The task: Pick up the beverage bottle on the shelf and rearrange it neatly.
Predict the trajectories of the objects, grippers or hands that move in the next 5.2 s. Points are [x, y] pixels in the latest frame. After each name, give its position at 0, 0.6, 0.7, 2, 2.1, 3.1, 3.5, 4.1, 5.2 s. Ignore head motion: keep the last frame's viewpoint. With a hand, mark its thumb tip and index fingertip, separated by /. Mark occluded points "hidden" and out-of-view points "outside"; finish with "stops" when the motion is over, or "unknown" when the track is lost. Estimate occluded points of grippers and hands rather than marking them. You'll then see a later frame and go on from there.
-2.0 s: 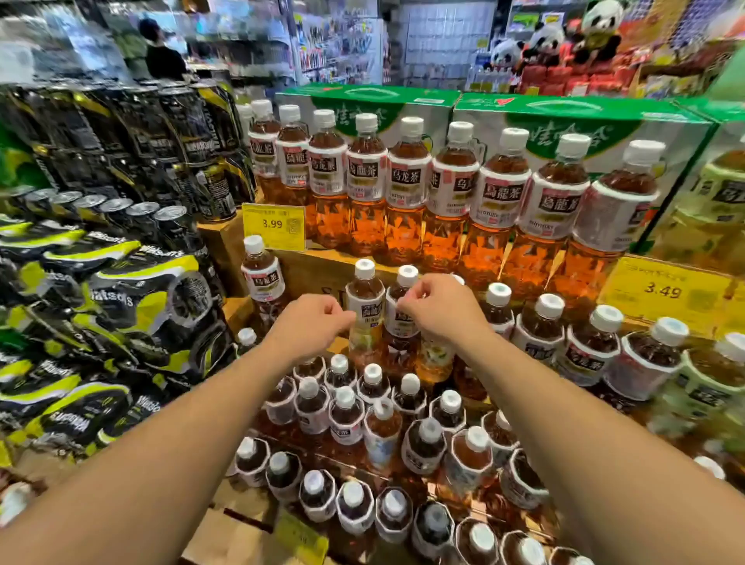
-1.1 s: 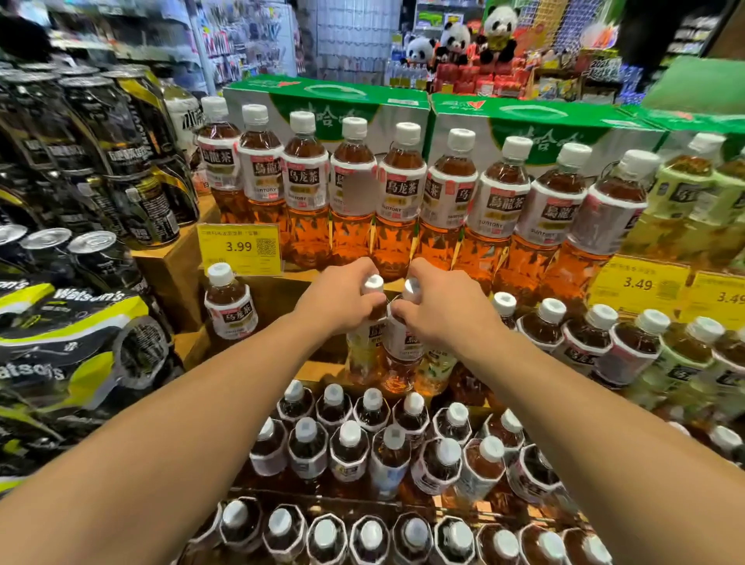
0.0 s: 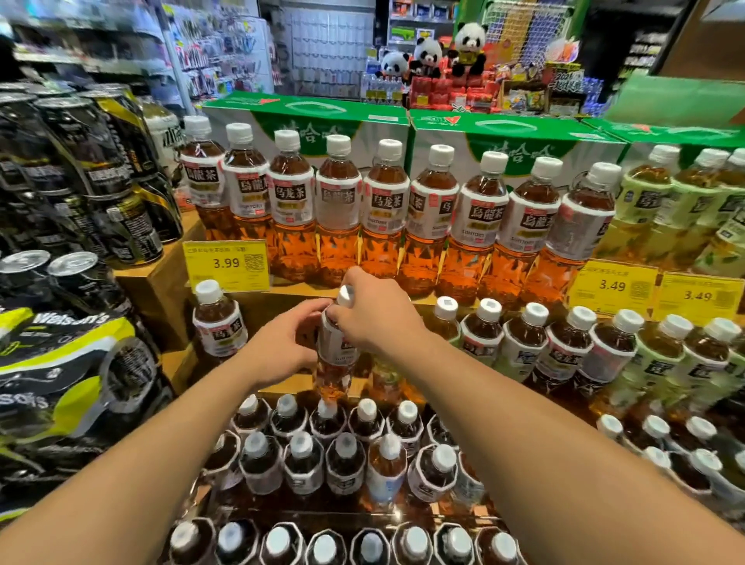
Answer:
white-label oolong tea bottle with bulky cap: [221, 331] [216, 332] [216, 331] [211, 339] [210, 347] [199, 393] [211, 373] [224, 338] [247, 335]
white-label oolong tea bottle: [338, 347] [264, 340] [264, 339] [277, 336] stops
green-label tea bottle: [387, 375] hidden hidden [431, 357] [439, 354] [425, 353] [420, 353] [423, 353] [430, 359]
left hand: [319, 361]/[340, 303] [210, 333]/[183, 298] [214, 341]/[189, 303] [413, 309]/[389, 283] [269, 282]/[226, 274] [212, 371]/[180, 373] [204, 348]/[206, 340] [209, 294]/[213, 287] [254, 293]/[239, 269]
right hand: [328, 305]/[343, 287] [244, 306]/[255, 291] [243, 304]/[253, 290] [424, 317]/[442, 301] [430, 326]/[451, 315] unknown

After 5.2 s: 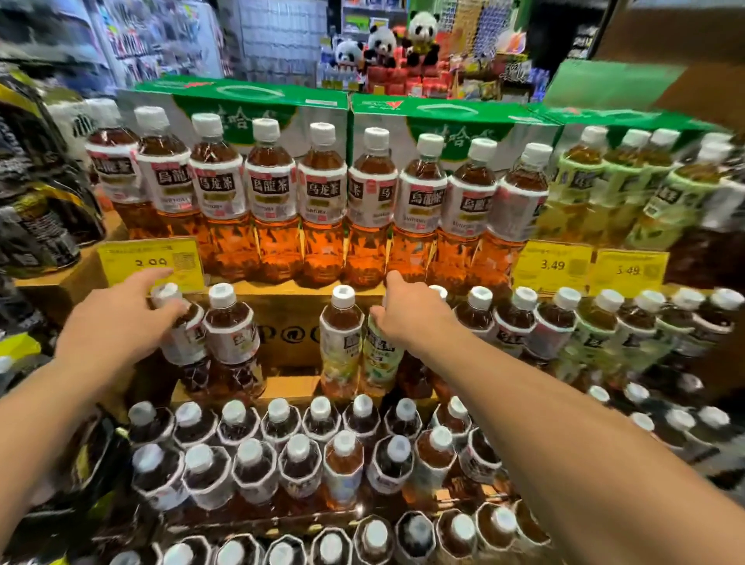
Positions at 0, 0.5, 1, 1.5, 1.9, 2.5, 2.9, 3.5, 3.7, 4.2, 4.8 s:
green-label tea bottle: [382, 351] [438, 369] [601, 403] [634, 370] [626, 360] [558, 346] [562, 327] stops
white-label oolong tea bottle: [549, 332] [549, 332] [549, 332] [560, 340] [598, 348] [476, 375] [360, 379] [276, 356] [278, 341] [277, 336] [294, 334]
pale yellow-label tea bottle: [473, 320] [473, 320] [473, 320] [473, 320] [473, 320] [473, 320] [473, 320] [473, 320] [473, 320] [473, 320] [479, 340]
left hand: [187, 294]/[170, 269] [416, 369]/[407, 314] [637, 407]/[602, 346] [574, 317]/[559, 295] [614, 291]/[583, 275] [476, 300]/[453, 299] [357, 306]/[330, 308] [289, 310]/[265, 302] [287, 302]/[276, 290] [286, 292]/[284, 271] [445, 311]/[431, 274]
right hand: [374, 303]/[390, 289] [431, 309]/[452, 291] [594, 340]/[607, 327] [619, 315]/[625, 304] [606, 310]/[612, 292] [548, 308]/[556, 293] [470, 319]/[487, 301] [281, 358]/[289, 331] [280, 337]/[293, 316] [293, 342]/[293, 306] [474, 302]/[487, 289]

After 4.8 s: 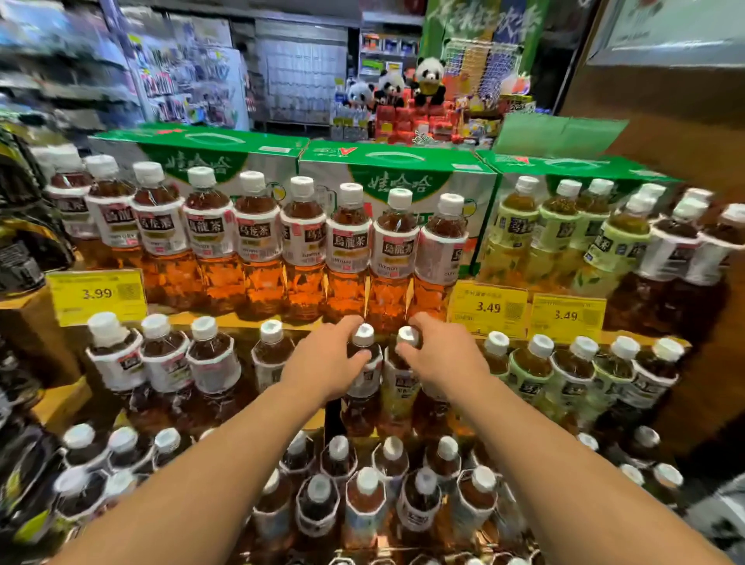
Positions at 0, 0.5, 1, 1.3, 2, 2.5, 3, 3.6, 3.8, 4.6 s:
pale yellow-label tea bottle: [275, 363] [275, 363] [275, 363] [275, 363] [276, 378] [249, 366] [306, 365] [370, 377] [388, 382] [404, 382]
white-label oolong tea bottle: [363, 376] [372, 377] [396, 355] [400, 352] [394, 372] [394, 372] [394, 372] [413, 385] [430, 388] [355, 393]
pale yellow-label tea bottle: [402, 380] [411, 385] [388, 407] [383, 393] [303, 379] [275, 370] [297, 374] [297, 374] [297, 374] [283, 385]
left hand: [370, 349]/[362, 312] [386, 339]/[377, 321] [395, 344]/[404, 326] [392, 338]/[408, 316] [286, 338]/[266, 331] [264, 313]/[241, 313] [316, 318]/[291, 315] [383, 336]/[362, 325] [402, 343]/[383, 334] [288, 323]/[283, 304]
right hand: [397, 341]/[415, 328] [399, 344]/[419, 334] [390, 352]/[401, 330] [388, 347]/[404, 332] [316, 337]/[331, 320] [281, 340]/[286, 319] [354, 314]/[354, 303] [392, 348]/[403, 331] [411, 352]/[421, 337] [347, 352]/[352, 334]

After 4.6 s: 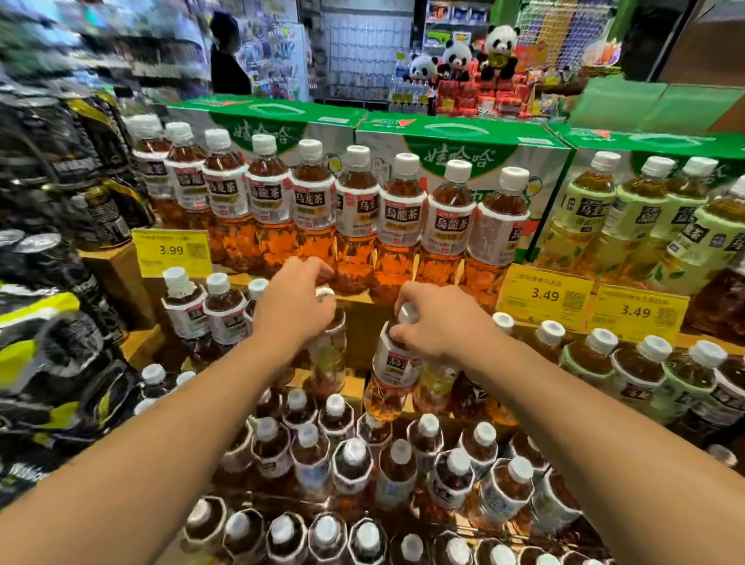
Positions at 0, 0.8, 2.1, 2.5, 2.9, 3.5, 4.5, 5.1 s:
white-label oolong tea bottle: [395, 363] [359, 346] hidden [306, 333] stops
pale yellow-label tea bottle: [327, 344] [309, 334] [338, 341] [446, 379] [473, 385] [506, 372] [492, 347] [492, 347]
white-label oolong tea bottle: [484, 361] [484, 361] [484, 361] [484, 361] [517, 380] [628, 401] [641, 448] [388, 368]
left hand: [335, 290]/[331, 272] [328, 302]/[316, 286] [352, 302]/[326, 287] [458, 333]/[427, 314] [483, 337]/[454, 320] [517, 339]/[510, 313] [553, 378]/[519, 326] [288, 322]/[292, 285]
right hand: [390, 323]/[395, 307] [354, 310]/[362, 294] [391, 302]/[391, 299] [499, 338]/[513, 320] [482, 336]/[499, 319] [584, 332]/[583, 316] [607, 391]/[602, 367] [381, 324]/[386, 304]

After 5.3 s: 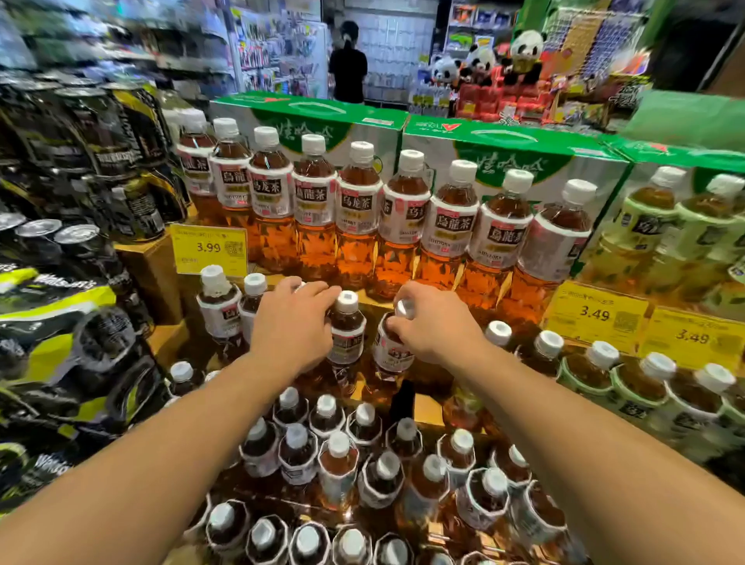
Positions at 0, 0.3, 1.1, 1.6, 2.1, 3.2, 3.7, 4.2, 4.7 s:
white-label oolong tea bottle: [392, 353] [378, 348] stops
white-label oolong tea bottle: outside outside outside outside outside [637, 439] [427, 379] [424, 360] [434, 362]
left hand: [327, 322]/[335, 285] [335, 327]/[341, 288] [424, 358]/[417, 342] outside/[739, 431] outside [660, 451]/[632, 373] [412, 373]/[410, 345] [409, 357]/[415, 316] [417, 380]/[433, 330]
right hand: [388, 314]/[395, 296] [369, 311]/[377, 296] [466, 331]/[467, 327] outside outside [679, 385]/[692, 362] [425, 337]/[441, 321] [417, 318]/[430, 301] [430, 332]/[434, 307]

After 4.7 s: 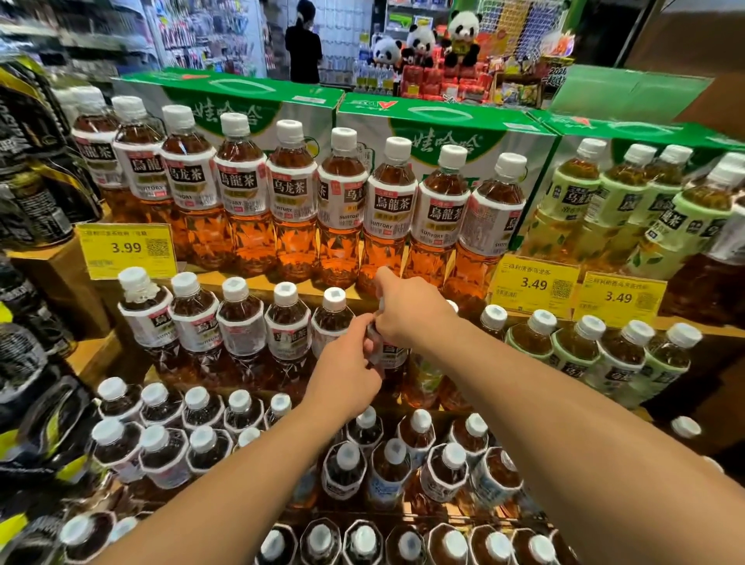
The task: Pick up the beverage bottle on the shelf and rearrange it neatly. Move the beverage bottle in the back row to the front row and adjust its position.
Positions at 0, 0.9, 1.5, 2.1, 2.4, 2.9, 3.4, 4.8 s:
white-label oolong tea bottle: [730, 244] [730, 244] [730, 244] [716, 244] [712, 241] outside [609, 398] [321, 497]
left hand: [371, 368]/[384, 315] [433, 363]/[440, 365] [644, 373]/[630, 383] [668, 320]/[663, 334] [617, 329]/[604, 339] [578, 370]/[567, 384] [497, 498]/[485, 466] [298, 456]/[286, 451]
right hand: [381, 317]/[383, 292] [445, 331]/[443, 322] [721, 343]/[726, 363] outside outside outside [655, 341]/[705, 368] [305, 451]/[331, 441]

